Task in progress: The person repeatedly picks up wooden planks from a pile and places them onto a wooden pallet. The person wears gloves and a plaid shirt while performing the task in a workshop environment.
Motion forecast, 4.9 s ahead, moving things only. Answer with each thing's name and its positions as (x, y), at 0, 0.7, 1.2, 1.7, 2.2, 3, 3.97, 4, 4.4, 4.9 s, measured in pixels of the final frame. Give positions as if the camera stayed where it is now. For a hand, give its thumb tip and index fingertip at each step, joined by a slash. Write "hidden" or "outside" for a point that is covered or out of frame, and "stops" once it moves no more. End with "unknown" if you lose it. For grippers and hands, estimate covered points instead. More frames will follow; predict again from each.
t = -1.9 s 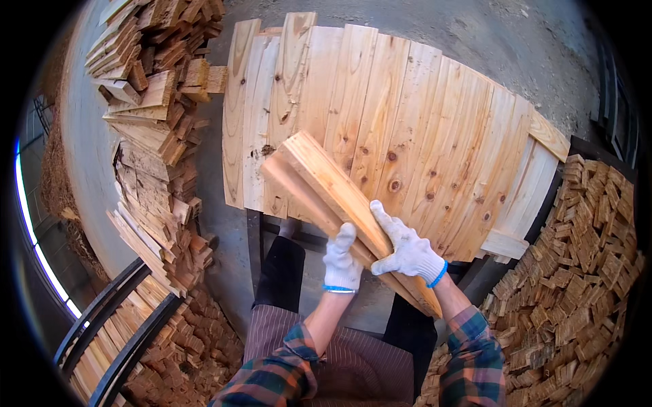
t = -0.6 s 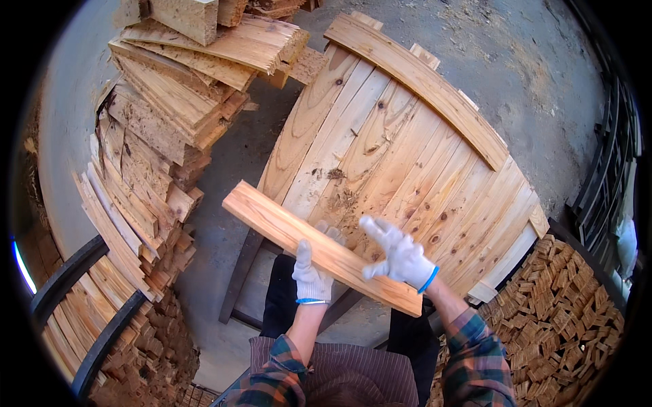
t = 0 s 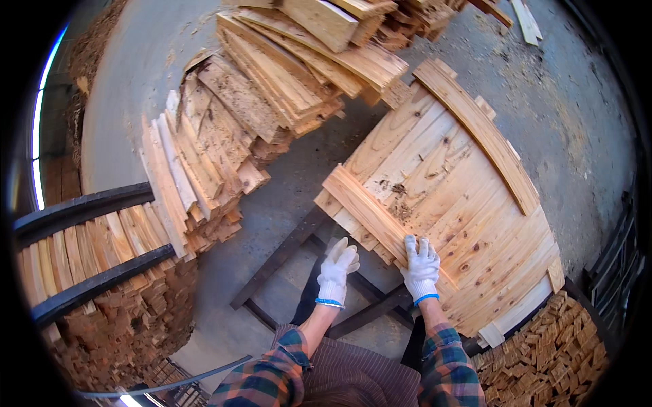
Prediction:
pinkish wooden plank: (382, 224) (376, 209) stops
wide plank with arched grain: (168, 188) (168, 188) (169, 176) (174, 164) (176, 171) (175, 158) (207, 207) (210, 205) (373, 142) (453, 136)
sawdust-covered wooden plank: hidden (182, 196) (183, 198) (190, 184) (200, 193) (200, 182) (222, 241) (223, 236) (257, 185) (364, 127)
left hand: (350, 250)/(345, 241) (183, 262)/(201, 264) (181, 250)/(192, 249) (196, 232)/(191, 243) (192, 232)/(209, 233) (195, 212)/(210, 216) (210, 256)/(228, 245) (213, 261)/(231, 248) (348, 228)/(333, 198) (429, 205)/(432, 203)
right hand: (404, 268)/(411, 237) (229, 204)/(243, 182) (182, 204)/(203, 195) (194, 203)/(217, 179) (199, 211)/(215, 172) (191, 192)/(213, 167) (216, 240)/(236, 202) (220, 248)/(242, 205) (420, 287)/(483, 192) (462, 239)/(511, 203)

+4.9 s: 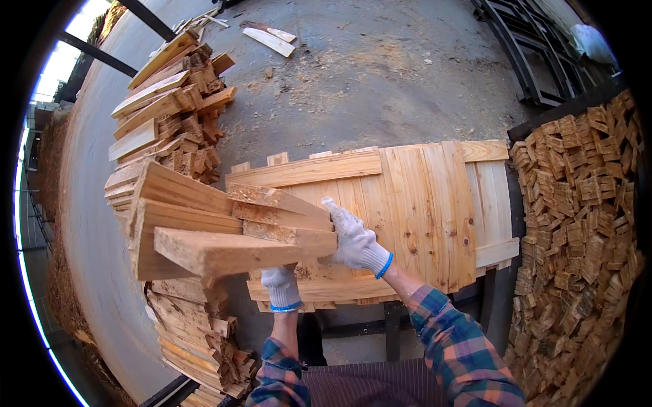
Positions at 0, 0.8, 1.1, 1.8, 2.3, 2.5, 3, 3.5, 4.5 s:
wide plank with arched grain: (255, 219) (504, 191) (493, 183) (513, 186) (496, 186) (517, 181) (515, 181) (512, 200) (444, 215)
sawdust-covered wooden plank: (239, 252) (326, 237) (308, 244) (317, 241) (317, 241) (317, 243) (315, 244) (319, 244) (324, 235)
left hand: (287, 263)/(289, 260) (334, 255)/(328, 251) (314, 258)/(294, 252) (331, 245)/(293, 236) (334, 244)/(294, 239) (331, 245)/(292, 238) (329, 246)/(290, 239) (333, 244)/(292, 239) (346, 252)/(305, 239)
right hand: (320, 261)/(330, 201) (499, 216)/(491, 216) (483, 216)/(495, 206) (492, 215)/(511, 192) (469, 222)/(490, 192) (493, 221)/(516, 191) (500, 220)/(517, 191) (510, 214)/(515, 199) (437, 238)/(459, 202)

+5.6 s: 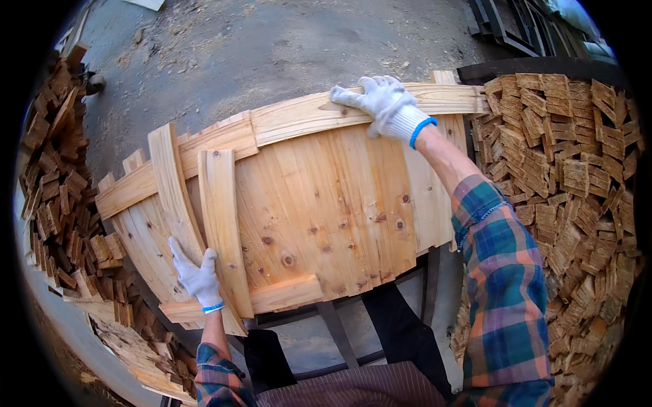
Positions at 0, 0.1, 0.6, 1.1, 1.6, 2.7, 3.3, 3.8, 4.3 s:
sawdust-covered wooden plank: (186, 229) (188, 229) (194, 258) (226, 289) (305, 243) (395, 249) (402, 249) stops
short yellowish wooden plank: (222, 229) (222, 229) (222, 229) (222, 229) (222, 229) (236, 217) (228, 255) (220, 255) (220, 255)
bundle of golden wooden planks: hidden hidden hidden hidden hidden (100, 309) (100, 309) (95, 309) (105, 325)
left hand: (207, 252)/(167, 241) (208, 253)/(172, 243) (208, 267)/(180, 243) (247, 319)/(223, 290) (339, 291)/(303, 256) (266, 280)/(217, 264) (153, 337)/(152, 334) (120, 293)/(140, 309) (128, 366)/(137, 358)
right hand: (377, 128)/(335, 94) (366, 128)/(331, 95) (228, 259)/(242, 202) (390, 104)/(362, 78) (345, 186)/(348, 132) (341, 269)/(342, 234) (204, 255)/(209, 216) (110, 273)/(119, 262) (132, 348)/(146, 344)

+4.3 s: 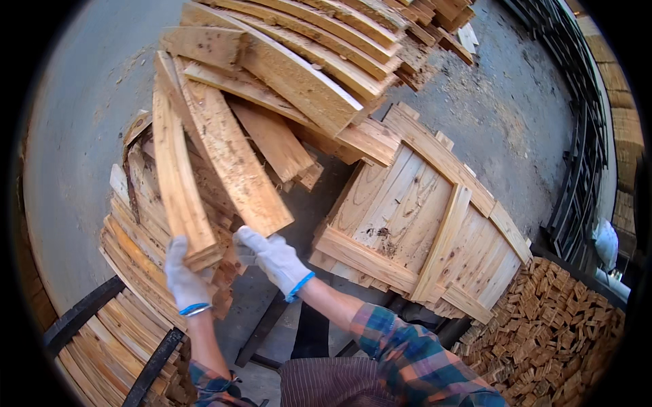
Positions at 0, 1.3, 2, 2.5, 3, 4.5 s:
bundle of golden wooden planks: (199, 163) (165, 174) (169, 185) (251, 303) (386, 278) (387, 189)
left hand: (181, 240)/(186, 236) (170, 260)/(169, 252) (176, 262)/(176, 252) (319, 365)/(299, 350) (393, 320)/(369, 289) (377, 224)/(356, 188)
right hand: (241, 232)/(249, 240) (270, 220)/(276, 206) (216, 249)/(235, 213) (249, 306)/(249, 280) (381, 334)/(389, 275) (388, 222)/(427, 202)

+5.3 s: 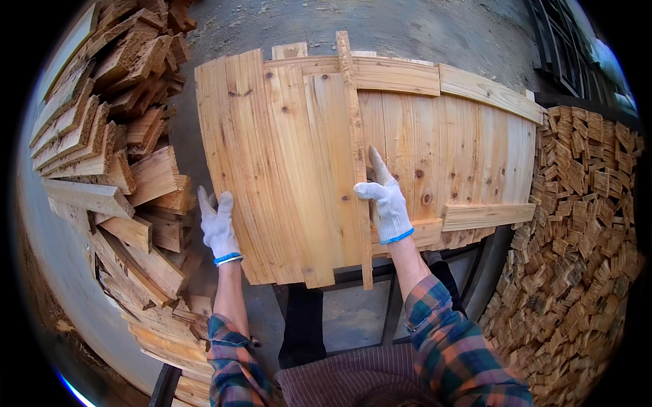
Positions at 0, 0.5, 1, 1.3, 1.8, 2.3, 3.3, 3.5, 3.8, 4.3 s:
golden streaked wooden plank: (358, 163) (381, 143) (380, 149) (370, 161) (373, 152) stops
bundle of knotty wooden planks: (153, 331) (153, 331) (153, 331) (153, 331) (153, 331) (157, 333) (211, 344) (224, 383) (205, 389) (215, 251)
white-ended plank with dark knot: hidden hidden hidden hidden (142, 313) (145, 318) (192, 337) (200, 384) hidden hidden
left hand: (230, 193)/(211, 185) (207, 174)/(213, 178) (226, 172)/(231, 176) (249, 214)/(224, 208) (229, 351)/(244, 342) (212, 343)/(217, 326) (263, 345)/(262, 336) (302, 383)/(292, 353) (292, 340)/(264, 325) (291, 273)/(268, 257)
right hand: (360, 190)/(368, 152) (373, 183)/(401, 147) (379, 184)/(391, 151) (379, 173)/(385, 137) (229, 321)/(222, 290) (199, 326)/(191, 293) (232, 335)/(235, 300) (276, 384)/(261, 332) (291, 350)/(241, 312) (332, 277)/(333, 192)

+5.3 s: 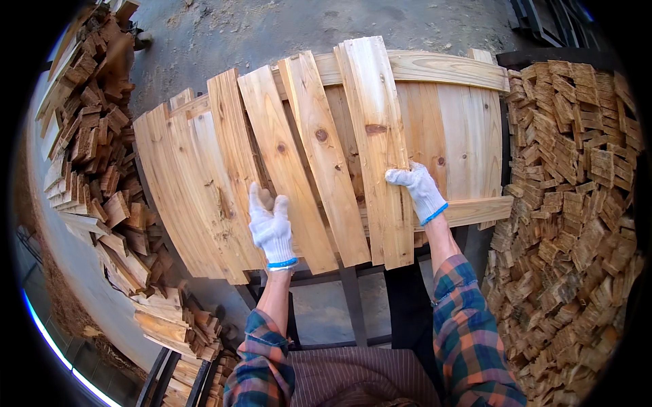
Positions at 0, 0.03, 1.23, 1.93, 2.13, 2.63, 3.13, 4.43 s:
white-ended plank with dark knot: (379, 142) (381, 144) (328, 141) (243, 284) (238, 245) (244, 246) (187, 110) (187, 108)
thin pale wooden plank: hidden hidden hidden (255, 309) (277, 303) (282, 279) (270, 280) (234, 244)
left hand: (280, 198)/(258, 188) (277, 197)/(251, 184) (285, 214)/(257, 189) (246, 309)/(258, 287) (251, 294)/(261, 286) (248, 279)/(259, 269) (238, 277)/(253, 266) (301, 306)/(289, 290)
right hand: (388, 176)/(385, 167) (389, 176)/(386, 167) (331, 187)/(378, 135) (282, 322)/(268, 264) (290, 276)/(270, 221) (281, 254)/(254, 228) (216, 119)/(189, 96) (277, 254)/(251, 239)

